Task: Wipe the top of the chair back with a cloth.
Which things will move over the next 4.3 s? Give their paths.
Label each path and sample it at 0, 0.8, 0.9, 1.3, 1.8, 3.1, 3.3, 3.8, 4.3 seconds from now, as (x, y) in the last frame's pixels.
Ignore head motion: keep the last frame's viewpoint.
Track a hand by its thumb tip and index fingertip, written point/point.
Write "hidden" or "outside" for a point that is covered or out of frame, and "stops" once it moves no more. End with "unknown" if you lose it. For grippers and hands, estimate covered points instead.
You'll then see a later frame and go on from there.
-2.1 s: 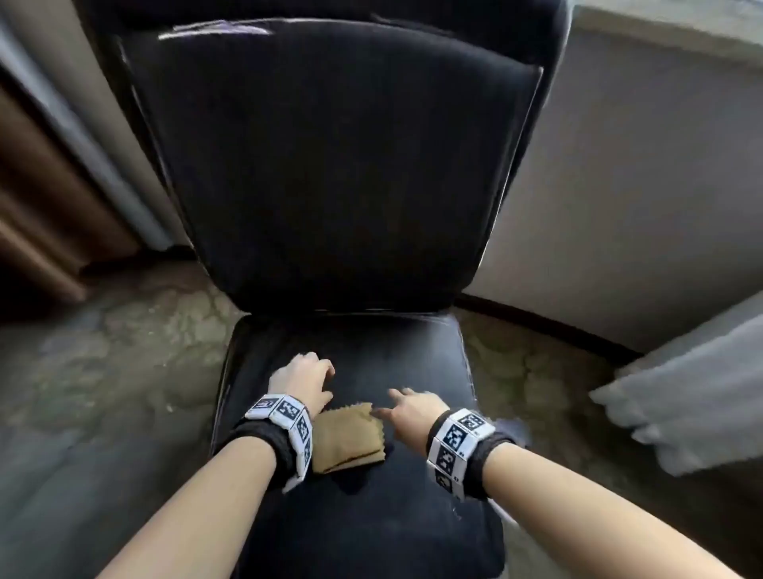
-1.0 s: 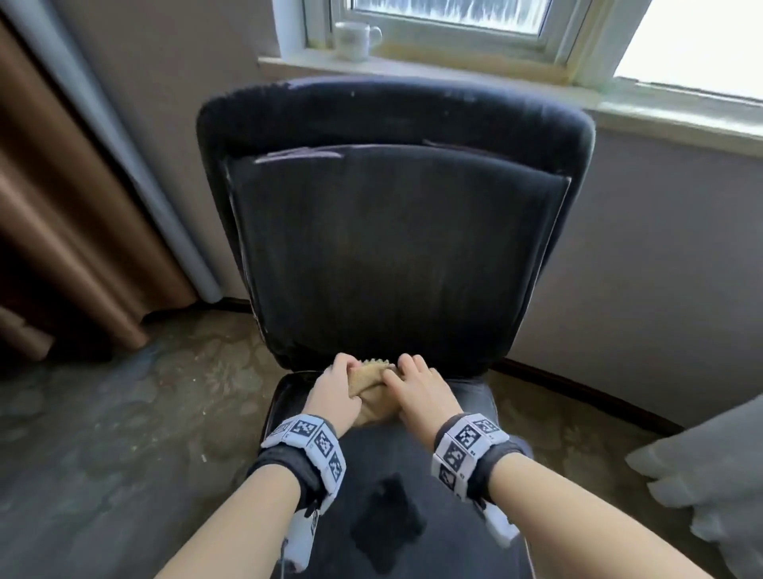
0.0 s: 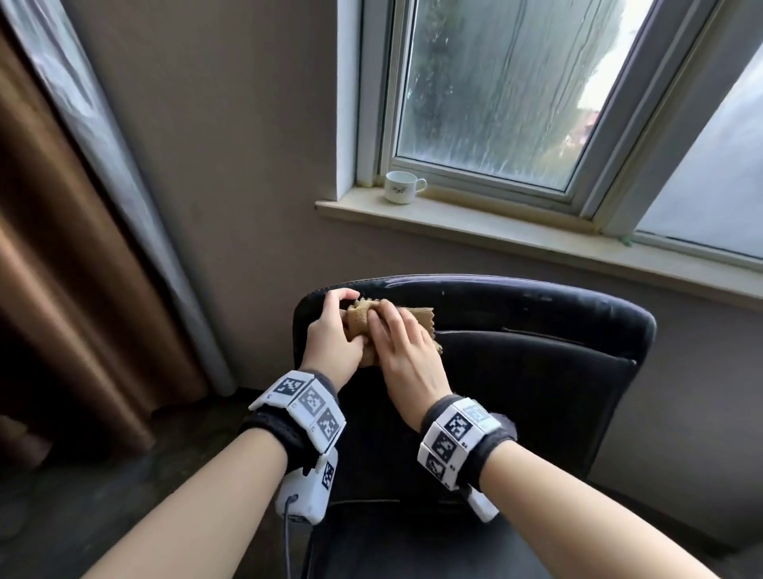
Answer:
tan cleaning cloth: (384, 325) (436, 288) (487, 284) (452, 288) (618, 307) (377, 348) (426, 342) (608, 365) (631, 370)
left hand: (363, 333)/(360, 294) (359, 335)/(372, 273) (366, 333)/(378, 277) (355, 323)/(372, 283) (355, 330)/(370, 279) (337, 362)/(352, 282) (354, 376)/(353, 284) (431, 384)/(445, 294) (440, 382)/(463, 297)
right hand: (382, 345)/(376, 315) (441, 301)/(429, 284) (496, 304)/(483, 280) (447, 300)/(433, 280) (633, 330)/(630, 294) (373, 356)/(371, 351) (442, 347)/(435, 340) (617, 366)/(615, 352) (637, 372)/(642, 362)

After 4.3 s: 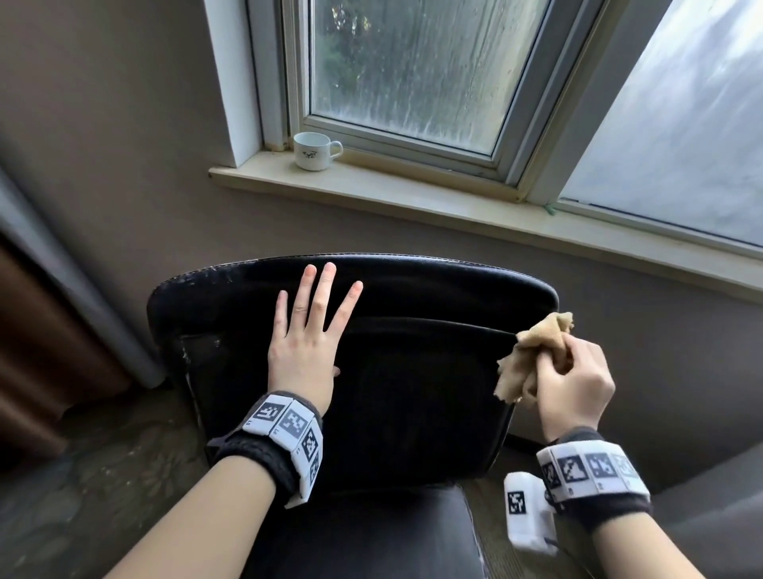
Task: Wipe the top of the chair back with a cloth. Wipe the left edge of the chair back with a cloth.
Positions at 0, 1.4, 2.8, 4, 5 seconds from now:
tan cleaning cloth: (533, 352) (144, 302) (186, 359) (204, 451) (211, 456)
left hand: (337, 376)/(351, 281) (137, 380)/(135, 357) (180, 377)/(176, 350) (197, 475)/(194, 447) (207, 481)/(197, 453)
right hand: (541, 352)/(546, 342) (158, 306)/(161, 303) (215, 334)/(168, 280) (197, 344)/(166, 279) (262, 390)/(199, 366)

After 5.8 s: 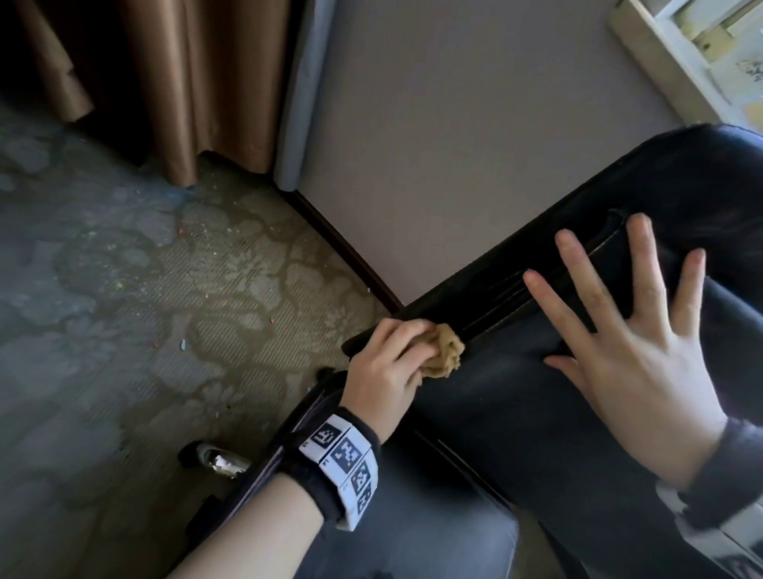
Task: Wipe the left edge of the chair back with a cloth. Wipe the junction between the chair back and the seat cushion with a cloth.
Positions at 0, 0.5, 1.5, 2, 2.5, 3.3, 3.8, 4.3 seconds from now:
tan cleaning cloth: (439, 351) (439, 334) (427, 346) (576, 288) (405, 369) (407, 352) (372, 389) (379, 432)
left hand: (415, 358)/(435, 348) (401, 349)/(426, 321) (405, 358)/(431, 336) (518, 301)/(557, 266) (376, 386)/(403, 358) (387, 366)/(401, 338) (353, 403)/(371, 382) (368, 449)/(379, 415)
right hand: (561, 354)/(542, 268) (571, 356)/(552, 273) (574, 347)/(546, 275) (598, 343)/(622, 265) (622, 336)/(641, 269) (622, 334)/(641, 267) (520, 432)/(518, 392) (379, 452)/(385, 416)

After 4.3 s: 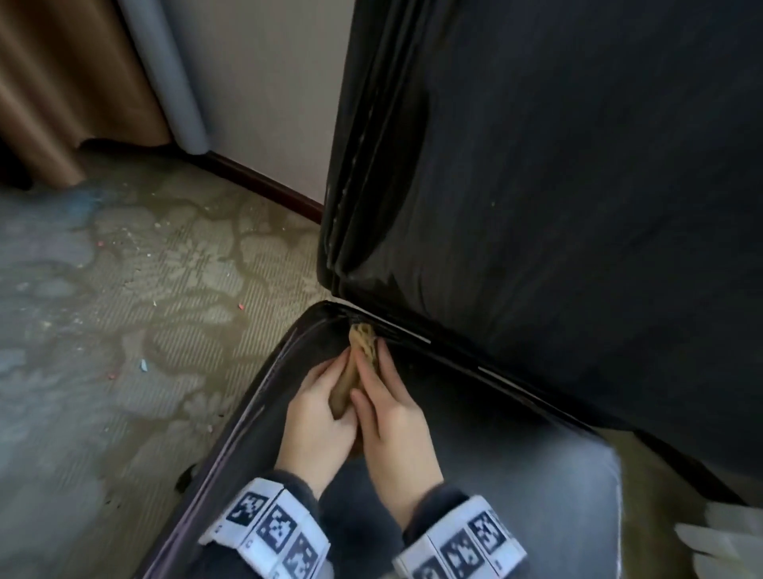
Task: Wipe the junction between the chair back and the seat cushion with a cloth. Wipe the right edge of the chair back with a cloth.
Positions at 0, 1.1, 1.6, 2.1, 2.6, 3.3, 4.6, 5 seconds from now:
tan cleaning cloth: (356, 362) (438, 361) (417, 356) (472, 393) (517, 387) (541, 400) outside outside
left hand: (355, 394)/(355, 342) (339, 424)/(300, 328) (374, 456)/(355, 350) (372, 457)/(351, 354) (372, 454)/(351, 353) (366, 457)/(347, 356) outside outside
right hand: (354, 385)/(355, 335) (447, 374)/(429, 343) (408, 368)/(399, 344) (473, 426)/(459, 393) (518, 419)/(498, 407) (561, 440)/(540, 432) outside outside

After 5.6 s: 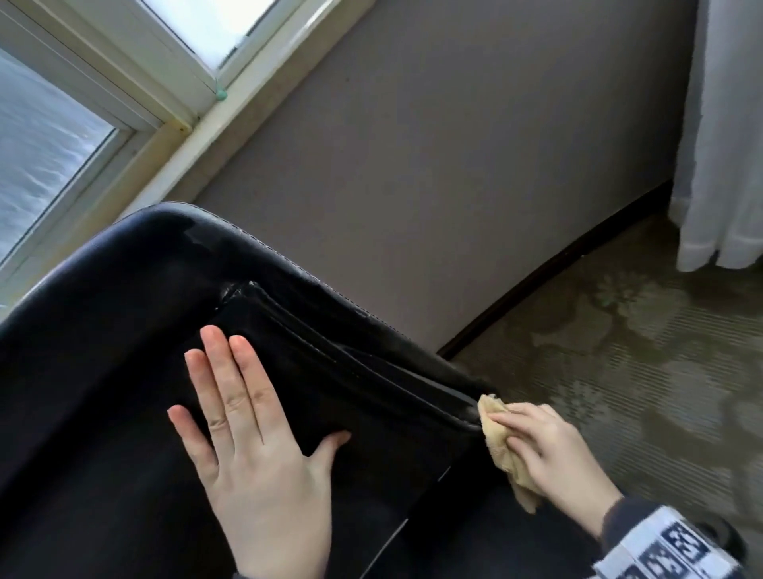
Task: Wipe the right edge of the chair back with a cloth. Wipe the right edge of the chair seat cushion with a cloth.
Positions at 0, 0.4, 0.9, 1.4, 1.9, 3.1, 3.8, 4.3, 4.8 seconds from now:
tan cleaning cloth: (503, 444) (448, 426) (463, 425) (514, 446) (480, 432) (638, 490) (661, 514) outside outside
left hand: (356, 444)/(239, 329) (421, 479)/(350, 370) (411, 461)/(351, 372) (412, 461)/(353, 374) (415, 462)/(357, 376) outside/(535, 490) outside/(535, 491) outside/(536, 491) outside
right hand: (507, 443)/(483, 420) (450, 410)/(422, 382) (459, 404)/(441, 377) (516, 428)/(501, 414) (473, 421)/(455, 390) (644, 491)/(610, 466) (695, 545)/(642, 502) outside outside

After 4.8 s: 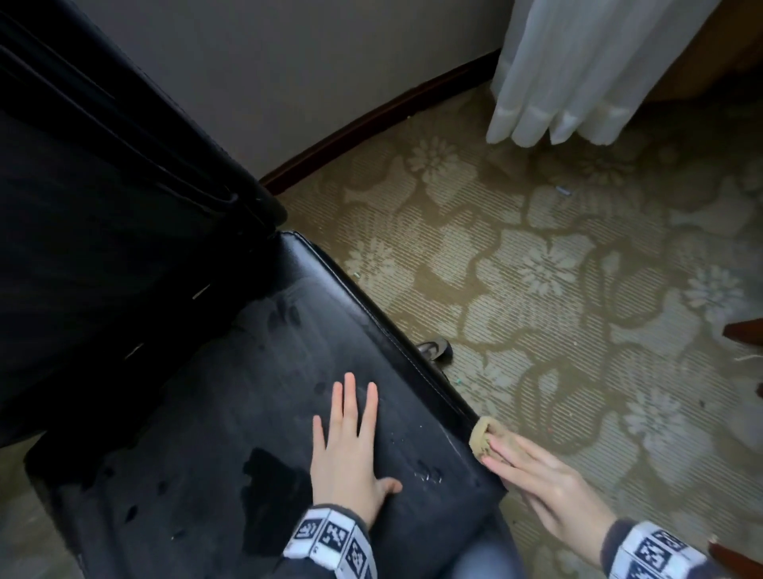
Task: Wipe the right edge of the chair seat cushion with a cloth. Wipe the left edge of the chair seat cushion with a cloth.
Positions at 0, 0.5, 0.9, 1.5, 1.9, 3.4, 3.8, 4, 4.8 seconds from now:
tan cleaning cloth: (486, 439) (497, 418) (517, 429) (496, 397) (522, 442) (216, 300) (145, 367) (25, 485) (20, 512)
left hand: (403, 472)/(365, 373) (402, 465)/(365, 367) (404, 464)/(365, 364) (401, 440)/(357, 357) (407, 381)/(341, 301) (157, 503)/(142, 485) (195, 505)/(150, 480) (180, 530)/(99, 518) outside
right hand: (514, 485)/(475, 449) (509, 446)/(489, 413) (521, 438)/(511, 403) (505, 401)/(488, 368) (519, 438)/(492, 412) (201, 290)/(209, 275) (125, 367)/(127, 351) (30, 484)/(8, 478) (29, 512)/(29, 515)

